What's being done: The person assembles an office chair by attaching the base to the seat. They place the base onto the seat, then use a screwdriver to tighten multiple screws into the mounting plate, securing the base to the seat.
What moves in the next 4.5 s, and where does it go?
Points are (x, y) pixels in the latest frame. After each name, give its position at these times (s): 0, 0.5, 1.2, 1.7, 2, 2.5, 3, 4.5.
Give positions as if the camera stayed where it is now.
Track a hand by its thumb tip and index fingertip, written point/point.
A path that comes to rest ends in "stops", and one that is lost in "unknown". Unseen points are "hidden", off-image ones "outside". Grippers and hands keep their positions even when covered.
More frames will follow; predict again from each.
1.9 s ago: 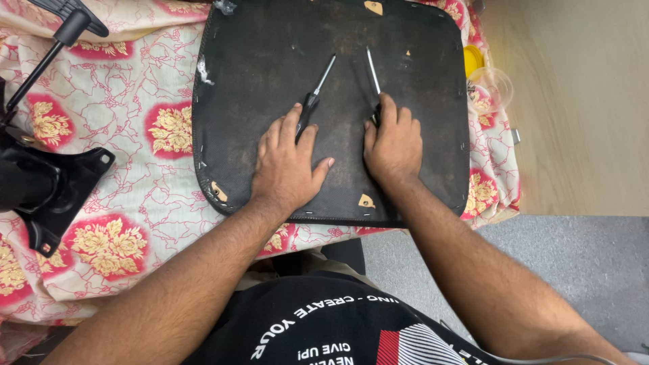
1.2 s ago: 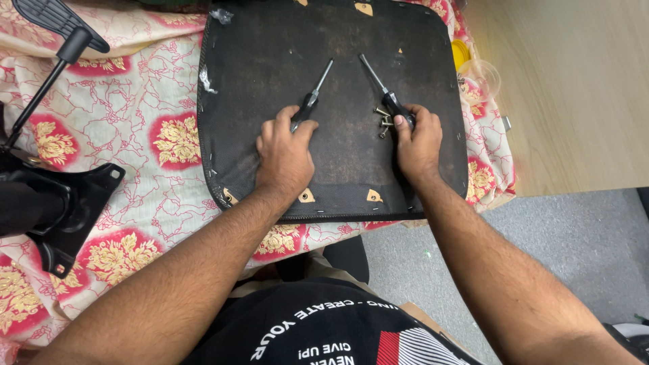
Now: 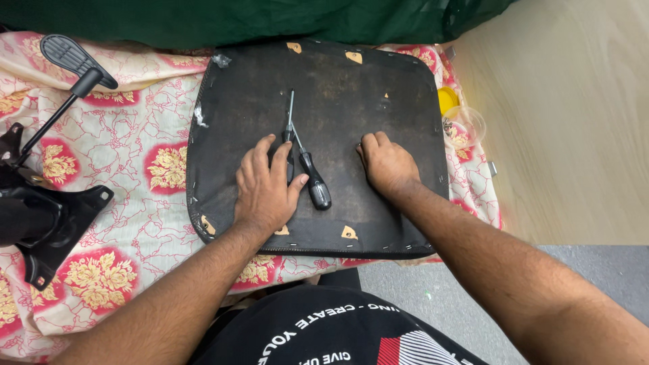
black chair seat: (318, 149) (318, 149) (318, 149) (318, 149) (318, 149) (318, 149) (330, 138) (316, 174)
bunch of metal screws: (361, 150) (399, 151) (464, 153) stops
clear plastic cup: (464, 127) (464, 127) (470, 142) (475, 156) (466, 158) stops
left hand: (304, 179)/(285, 145) (306, 179)/(287, 145) (308, 180)/(290, 147) (310, 179)/(287, 144) (309, 192)/(272, 143) (294, 189)/(254, 149) (234, 151)/(202, 148) (224, 205)/(198, 197)
right hand: (358, 150)/(370, 146) (432, 129)/(444, 130) (462, 171)/(462, 162) (453, 171)/(468, 154) (338, 200)/(369, 158) (351, 169)/(366, 139) (429, 155)/(451, 159) (424, 189)/(444, 187)

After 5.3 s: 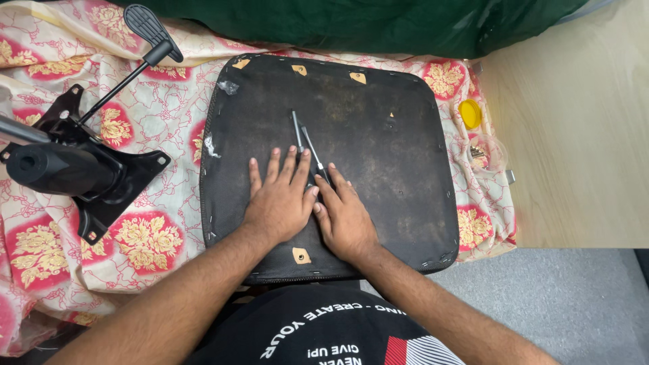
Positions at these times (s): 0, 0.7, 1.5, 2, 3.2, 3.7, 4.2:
black-handled screwdriver: (299, 142) (265, 147) (237, 140) (253, 160) stops
black-handled screwdriver: (319, 167) (284, 156) (243, 145) (269, 182) stops
chair base with gas lift and mounting plate: (76, 157) (76, 157) (76, 157) outside outside (231, 114) (356, 151)
left hand: (314, 189)/(305, 151) (288, 180)/(271, 154) (222, 158)/(221, 128) outside outside outside (383, 7)/outside
right hand: (315, 203)/(318, 173) (288, 185)/(287, 160) (243, 167)/(253, 131) (44, 222)/(28, 121) (69, 101)/(93, 40) (307, 59)/(326, 8) (397, 115)/(415, 78)

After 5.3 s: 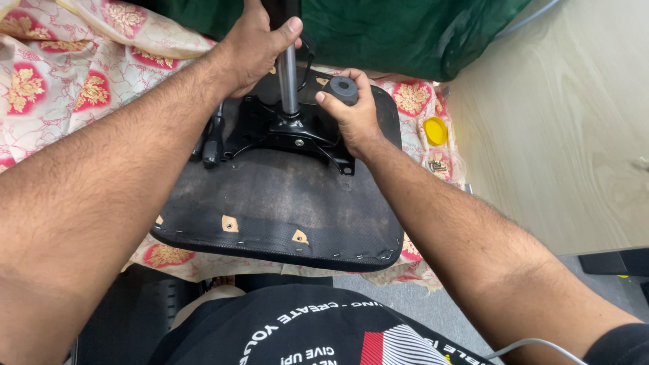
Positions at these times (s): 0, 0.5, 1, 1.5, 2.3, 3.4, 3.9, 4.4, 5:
chair base with gas lift and mounting plate: (291, 122) (287, 122) (292, 121) (289, 120) (226, 113) (267, 128) (265, 130) (277, 128) (267, 130)
left hand: (300, 26)/outside (299, 32)/outside (276, 42)/outside (269, 42)/outside (284, 55)/(259, 11) (227, 72)/outside (165, 59)/(132, 1) unknown
right hand: (320, 97)/(339, 78) (316, 100)/(335, 81) (314, 105)/(332, 88) (316, 112)/(330, 89) (202, 71)/outside (295, 124)/(320, 93) (301, 124)/(318, 100) (305, 125)/(322, 101) (308, 126)/(325, 102)

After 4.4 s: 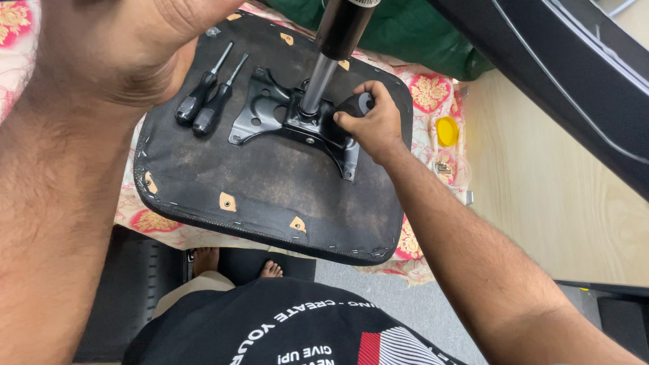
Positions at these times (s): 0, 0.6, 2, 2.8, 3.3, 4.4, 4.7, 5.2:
right hand: (338, 117)/(359, 94) (340, 117)/(361, 96) (332, 130)/(364, 108) (334, 135)/(364, 113) (333, 133)/(363, 110) (338, 181)/(353, 169) (344, 179)/(356, 177) (420, 157)/(470, 133)

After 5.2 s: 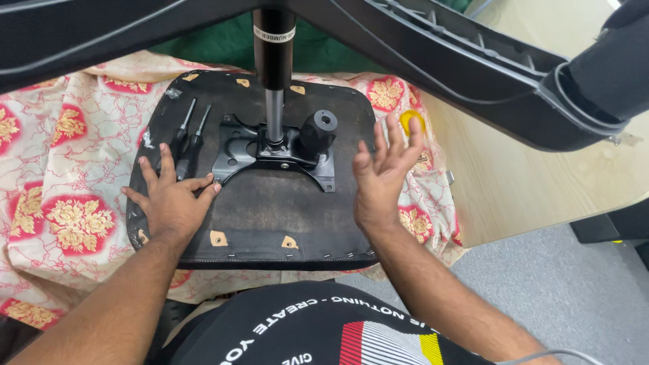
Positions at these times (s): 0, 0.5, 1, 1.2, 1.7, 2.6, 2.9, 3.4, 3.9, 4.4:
chair base with gas lift and mounting plate: (275, 144) (279, 141) (276, 130) (276, 135) (270, 142) stops
left hand: (221, 191)/(211, 184) (221, 194)/(212, 184) (221, 191)/(214, 184) (220, 193)/(213, 185) (220, 192)/(213, 182) (208, 197)/(201, 172) (205, 196)/(192, 165) (203, 202)/(186, 168) (206, 199)/(187, 168) (201, 195)/(184, 167)
right hand: (359, 159)/(408, 122) (384, 94)/(359, 57) (353, 96)/(336, 62) (341, 103)/(320, 65) (363, 199)/(359, 179) (320, 192)/(340, 164) (305, 196)/(323, 167) (288, 205)/(299, 175) (402, 174)/(403, 163) (414, 178)/(415, 174)

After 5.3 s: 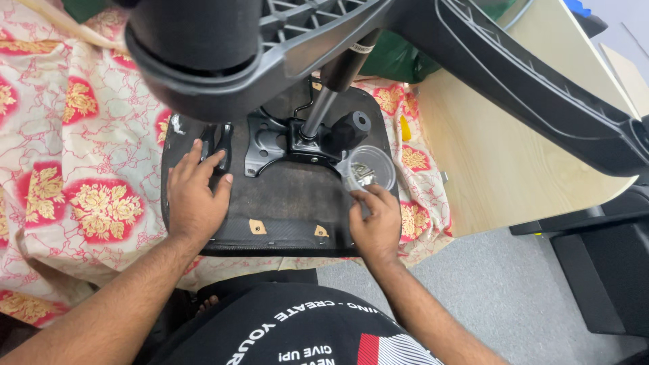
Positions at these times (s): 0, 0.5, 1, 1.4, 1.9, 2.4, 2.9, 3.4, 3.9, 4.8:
black-handled screwdriver: (225, 140) (225, 140) (233, 128) (235, 127) (237, 126) (235, 128) (236, 127) (271, 126) (360, 147) (346, 147)
clear plastic cup: (368, 171) (213, 180) (113, 164) (145, 152) stops
single metal screw: hidden hidden hidden hidden hidden hidden hidden (224, 145) (263, 156) (262, 165)
left hand: (230, 181)/(223, 153) (229, 217)/(182, 161) (152, 191)/(82, 160) (170, 185)/(116, 160) (168, 181)/(112, 141) (141, 161)/(138, 153) (150, 162)/(146, 152) (231, 146)/(225, 139) (268, 160)/(265, 153) (262, 162)/(266, 158)
right hand: (357, 203)/(355, 193) (238, 226)/(224, 219) (219, 170)/(221, 137) (225, 170)/(229, 138) (227, 170)/(232, 138) (230, 172)/(233, 140) (233, 173)/(235, 142) (279, 140)/(280, 127) (348, 144)/(366, 131) (338, 150)/(350, 129)

